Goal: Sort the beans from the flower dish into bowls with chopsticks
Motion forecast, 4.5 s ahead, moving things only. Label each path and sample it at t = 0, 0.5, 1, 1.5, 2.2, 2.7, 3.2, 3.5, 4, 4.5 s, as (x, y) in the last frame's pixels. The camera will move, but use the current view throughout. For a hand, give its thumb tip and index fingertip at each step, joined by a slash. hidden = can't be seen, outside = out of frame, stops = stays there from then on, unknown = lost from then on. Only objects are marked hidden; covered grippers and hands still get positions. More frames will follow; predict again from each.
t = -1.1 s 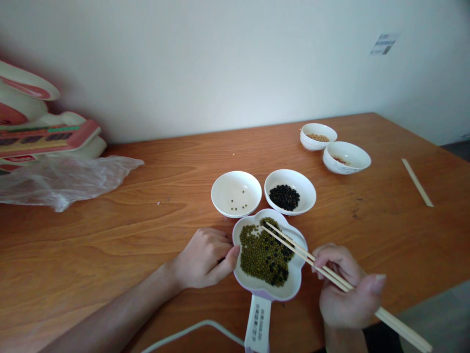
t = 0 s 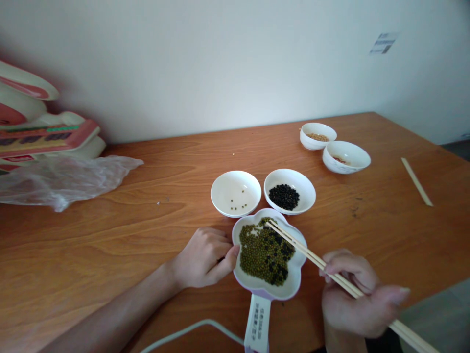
pair of wooden chopsticks: (345, 284) (353, 279) (351, 278) (336, 286) (340, 286) (342, 284) (347, 286) (355, 278) (353, 277) (338, 281)
right hand: (417, 304)/(327, 275) outside/(347, 277) (432, 306)/(341, 271) (407, 311)/(321, 281) (408, 306)/(320, 279) (392, 286)/(317, 273) (457, 342)/(335, 281) outside/(349, 277) (458, 325)/(342, 272) (378, 279)/(312, 269)

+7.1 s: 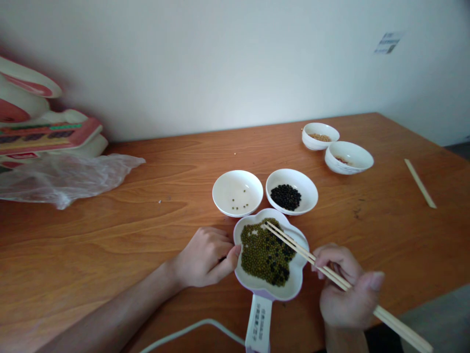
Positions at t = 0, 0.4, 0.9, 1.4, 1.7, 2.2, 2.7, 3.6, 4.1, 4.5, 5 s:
pair of wooden chopsticks: (343, 283) (345, 285) (355, 285) (359, 279) (359, 280) (357, 281) (341, 303) (340, 297) (338, 297) (338, 296) (361, 293)
right hand: (391, 284)/(317, 272) (403, 294)/(323, 275) outside/(346, 282) outside/(353, 276) outside/(349, 272) outside/(348, 276) outside/(336, 306) (430, 339)/(330, 296) (416, 324)/(326, 295) (411, 324)/(325, 294) outside/(360, 292)

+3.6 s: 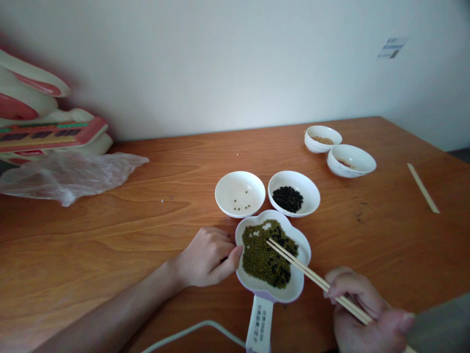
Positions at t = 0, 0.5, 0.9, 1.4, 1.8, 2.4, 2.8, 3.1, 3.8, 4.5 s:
pair of wooden chopsticks: (342, 300) (340, 300) (340, 299) (363, 297) (366, 275) (353, 300) (350, 305) (352, 303) (353, 302) (400, 263)
right hand: (433, 345)/(331, 300) (419, 329)/(327, 298) (414, 328)/(326, 297) outside/(362, 295) (459, 305)/(352, 263) outside/(347, 304) outside/(340, 308) outside/(342, 304) outside/(342, 304) outside/(405, 278)

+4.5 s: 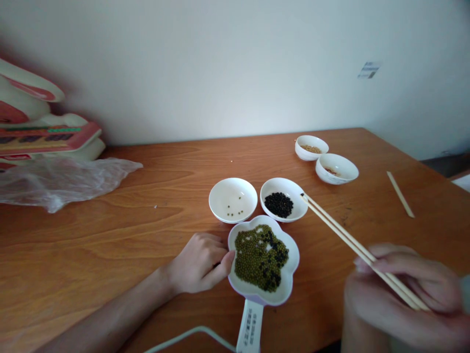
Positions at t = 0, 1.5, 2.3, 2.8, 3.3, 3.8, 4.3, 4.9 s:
pair of wooden chopsticks: (375, 263) (359, 286) (338, 297) (352, 271) (330, 244) (335, 244) (329, 245) (343, 236)
left hand: (233, 257)/(218, 272) (234, 250)/(214, 266) (224, 244)/(210, 262) (225, 313)/(212, 296) (217, 268)/(211, 250) (223, 256)/(215, 254) stops
right hand: outside/(378, 276) (403, 287)/(341, 273) (369, 289)/(328, 293) (377, 257)/(329, 268) (344, 234)/(311, 250) (366, 225)/(322, 254) (349, 223)/(316, 255) (380, 211)/(331, 243)

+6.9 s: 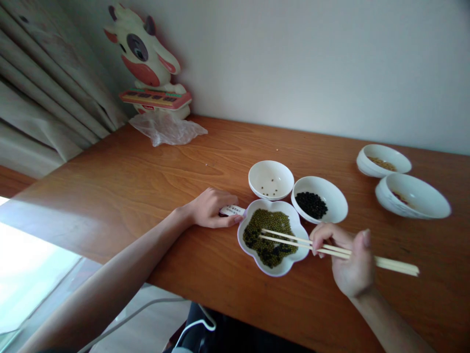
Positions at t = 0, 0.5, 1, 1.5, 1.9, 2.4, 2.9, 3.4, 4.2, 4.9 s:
pair of wooden chopsticks: (338, 252) (342, 255) (342, 254) (340, 254) (344, 255) (339, 255) (344, 255) (387, 252) (341, 259) (335, 242)
right hand: (373, 233)/(317, 254) (378, 237)/(321, 257) (368, 235)/(321, 258) (363, 234)/(318, 257) (375, 237)/(319, 256) (370, 240)/(318, 256) (370, 237)/(322, 259) outside/(377, 256) (340, 244)/(314, 257) (342, 226)/(315, 237)

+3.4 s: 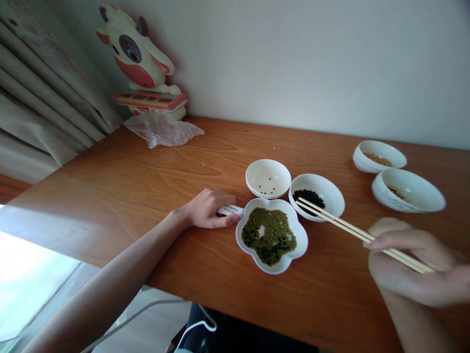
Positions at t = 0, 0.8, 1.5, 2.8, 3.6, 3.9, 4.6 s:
pair of wooden chopsticks: (382, 246) (338, 255) (331, 238) (330, 252) stops
right hand: outside/(372, 250) (336, 240)/(311, 254) (337, 222)/(311, 234) (329, 238)/(308, 252) (336, 238)/(310, 256) (337, 239)/(309, 256) (346, 239)/(311, 255)

